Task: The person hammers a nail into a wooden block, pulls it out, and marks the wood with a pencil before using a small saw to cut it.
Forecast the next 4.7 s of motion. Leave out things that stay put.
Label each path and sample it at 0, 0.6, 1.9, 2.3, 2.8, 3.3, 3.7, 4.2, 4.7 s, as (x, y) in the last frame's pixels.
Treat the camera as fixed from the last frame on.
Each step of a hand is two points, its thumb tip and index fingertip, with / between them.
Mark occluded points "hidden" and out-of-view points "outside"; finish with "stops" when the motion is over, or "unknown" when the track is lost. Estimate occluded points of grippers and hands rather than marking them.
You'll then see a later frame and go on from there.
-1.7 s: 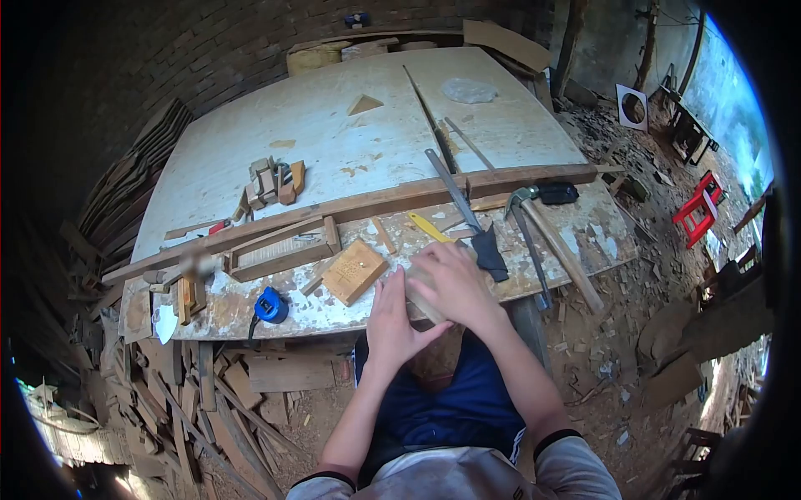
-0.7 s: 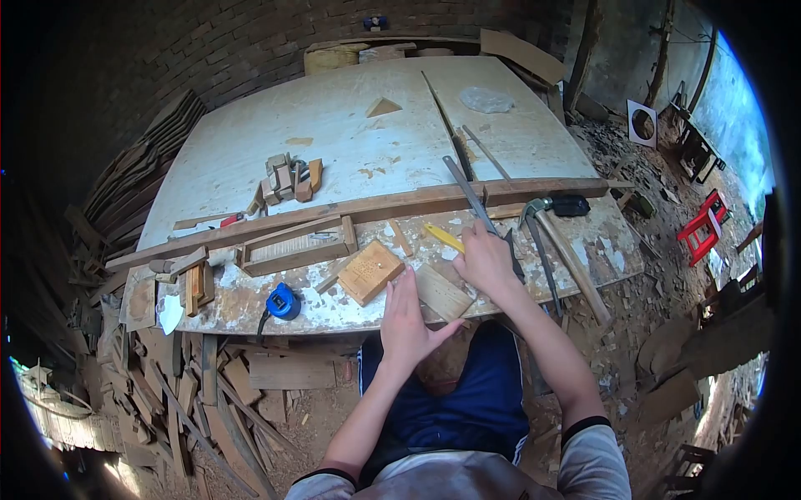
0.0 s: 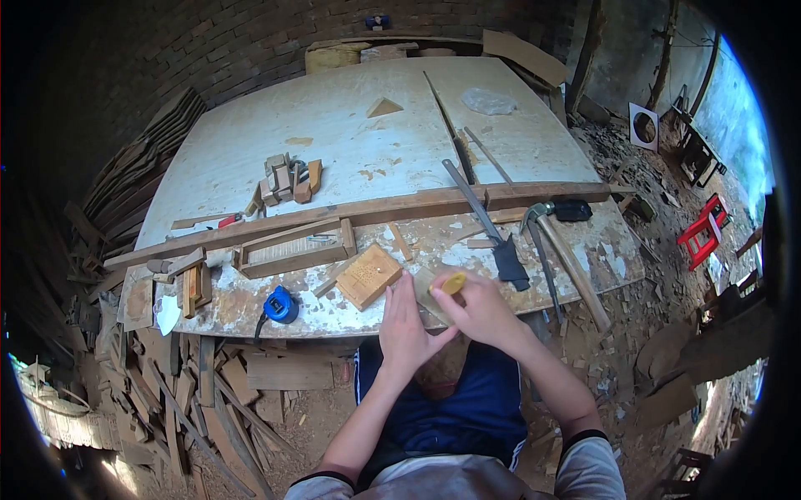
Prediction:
yellow-handled paintbrush: (449, 285) (447, 316) (450, 306) (432, 327) (434, 327) (430, 324) (460, 303) (471, 327) (452, 308)
left hand: (457, 325)/(406, 274) (450, 323)/(400, 273) (451, 322)/(388, 278) stops
right hand: (442, 290)/(441, 282) (446, 317)/(434, 304) (446, 313)/(435, 303) (431, 317)/(426, 309) (443, 312)/(428, 303) (431, 311)/(424, 305) (445, 315)/(438, 309) (461, 330)/(456, 322) (448, 311)/(438, 301)

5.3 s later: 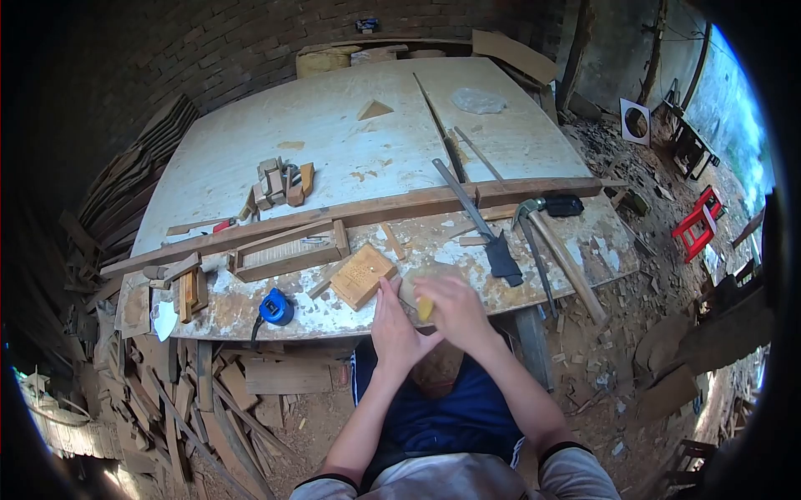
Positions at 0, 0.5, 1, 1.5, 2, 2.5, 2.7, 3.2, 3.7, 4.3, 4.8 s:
yellow-handled paintbrush: (424, 306) (455, 316) (442, 304) (443, 300) (455, 325) (433, 324) (441, 343) (426, 326) (441, 324) (460, 334) (465, 330)
left hand: (442, 322)/(378, 276) (445, 322)/(382, 276) (445, 324)/(384, 277) (444, 326)/(381, 278) (447, 326)/(382, 279) (445, 326)/(381, 278) (445, 327)/(382, 278) (444, 325)/(381, 278) (446, 325)/(379, 278) (450, 326)/(389, 276) (447, 325)/(396, 271)
right hand: (426, 304)/(416, 296) (446, 321)/(436, 313) (435, 317)/(425, 310) (438, 306)/(427, 297) (449, 321)/(440, 315) (431, 314)/(425, 306) (441, 330)/(434, 326) (425, 319)/(418, 311) (438, 318)/(432, 311) (454, 323)/(452, 318) (456, 324)/(455, 319)

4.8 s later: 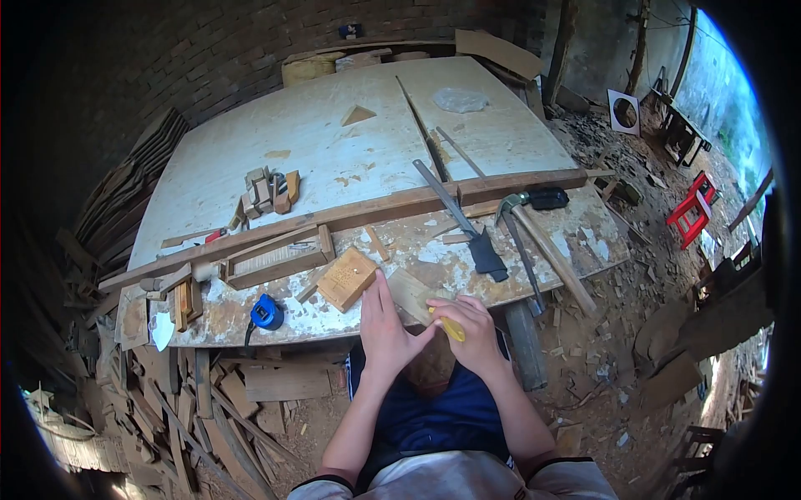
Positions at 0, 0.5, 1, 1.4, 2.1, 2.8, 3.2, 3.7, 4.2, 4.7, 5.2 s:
yellow-handled paintbrush: (448, 326) (468, 323) (469, 322) (470, 326) (436, 322) (457, 306) (420, 342) (438, 315) (457, 303) (439, 327) (430, 336)
flat grey-brown wood block: (412, 295) (420, 294) (426, 292) (428, 287) (406, 301) (416, 294) (405, 296) (408, 293) (415, 293) (406, 304) (406, 307)
left hand: (432, 322)/(377, 271) (441, 320)/(383, 256) (433, 309)/(403, 255) (426, 298)/(411, 256) (419, 305)/(390, 262) (416, 300)/(387, 260) (415, 299)/(385, 258) (414, 297)/(382, 256) (417, 298)/(385, 259) (415, 306)/(388, 263) (420, 306)/(391, 263)
right hand: (439, 321)/(438, 316) (449, 319)/(450, 313) (449, 318)/(448, 314) (448, 320)/(449, 315) (428, 309)/(424, 301) (432, 304)/(432, 299) (419, 316)/(416, 311) (421, 310)/(415, 304) (435, 303)/(430, 298) (432, 312)/(426, 307) (432, 312)/(428, 305)

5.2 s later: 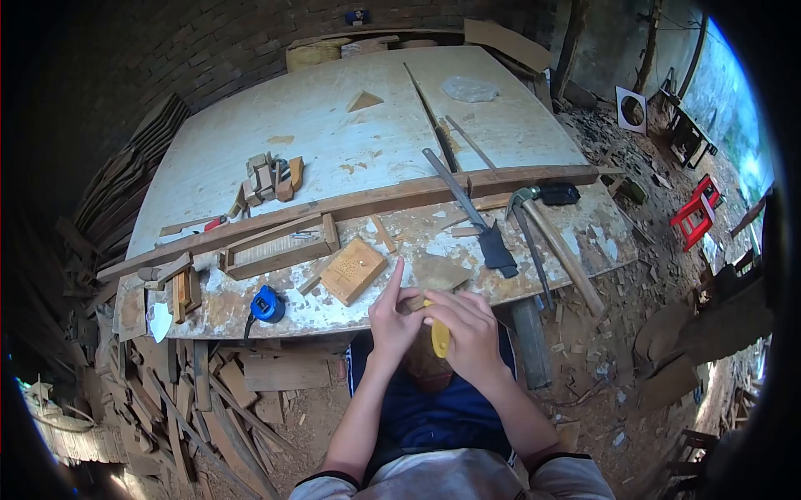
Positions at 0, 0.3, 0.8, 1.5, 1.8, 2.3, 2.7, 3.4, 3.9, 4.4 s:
yellow-handled paintbrush: (439, 335) (446, 330) (458, 303) (450, 294) (447, 300) (428, 325) (448, 295) (434, 331) (422, 312) (444, 286)
left hand: (427, 301)/(399, 256) (427, 305)/(401, 258) (432, 313)/(420, 268) (431, 317)/(408, 258) (431, 316)/(405, 258) (430, 316)/(397, 257) (428, 315)/(389, 256) stops
right hand: (442, 310)/(438, 303) (449, 311)/(445, 301) (449, 305)/(449, 300) (450, 299)/(443, 290) (443, 308)/(432, 298) (431, 313)/(415, 304) (436, 307)/(425, 299) (439, 316)/(424, 310) (432, 309)/(415, 303) (442, 297)/(425, 288)

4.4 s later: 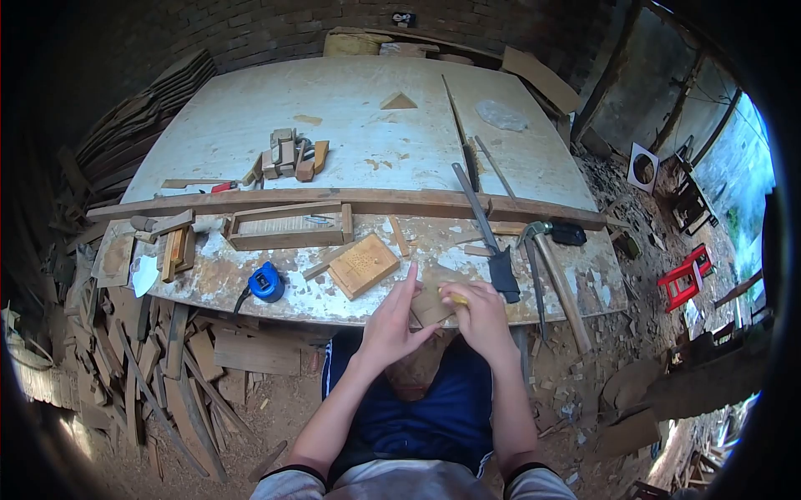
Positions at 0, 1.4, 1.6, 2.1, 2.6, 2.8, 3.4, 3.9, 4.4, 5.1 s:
yellow-handled paintbrush: (456, 299) (478, 310) (460, 327) (481, 279) (500, 274) (488, 298) (516, 272) (526, 270) (511, 275) (506, 284)
flat grey-brown wood block: (431, 306) (431, 307) (430, 302) (432, 307) (432, 302) (432, 299) (436, 303) (432, 304) (426, 297) (503, 262)
left hand: (433, 324)/(411, 261) (438, 329)/(417, 265) (438, 329)/(418, 267) (433, 325)/(420, 266) (432, 324)/(419, 264) (439, 326)/(417, 263) (440, 329)/(419, 265) (441, 327)/(422, 267) (439, 329)/(415, 268) (424, 335)/(408, 289)
right hand: (451, 310)/(437, 297) (456, 322)/(444, 309) (445, 325)/(433, 315) (447, 307)/(437, 298) (453, 311)/(443, 300) (447, 320)/(433, 310) (468, 310)/(456, 301) (453, 306)/(449, 293) (439, 313)/(431, 305) (453, 336)/(460, 315)

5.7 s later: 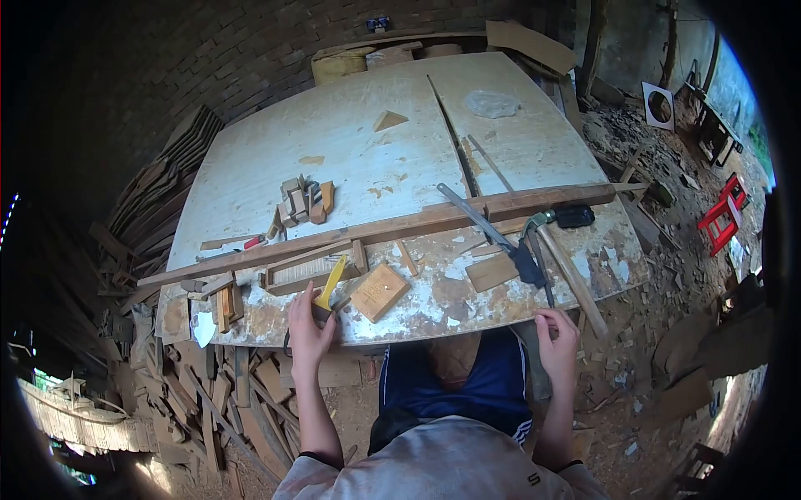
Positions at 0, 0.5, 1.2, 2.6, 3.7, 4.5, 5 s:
thick orange wood block: (379, 291) (379, 291) (383, 290) (428, 304) (435, 311) stops
small saw with black handle: (493, 234) (493, 234) (499, 240) (477, 283) (460, 317) stops
left hand: (329, 315)/(311, 283) (335, 317)/(320, 298) (387, 310)/(359, 278) (426, 329)/(416, 302) (442, 322)/(427, 299) stops
right hand: (542, 317)/(541, 313) (587, 314)/(588, 312) (537, 296)/(546, 284) (491, 333)/(492, 325) (463, 358)/(466, 355) stops

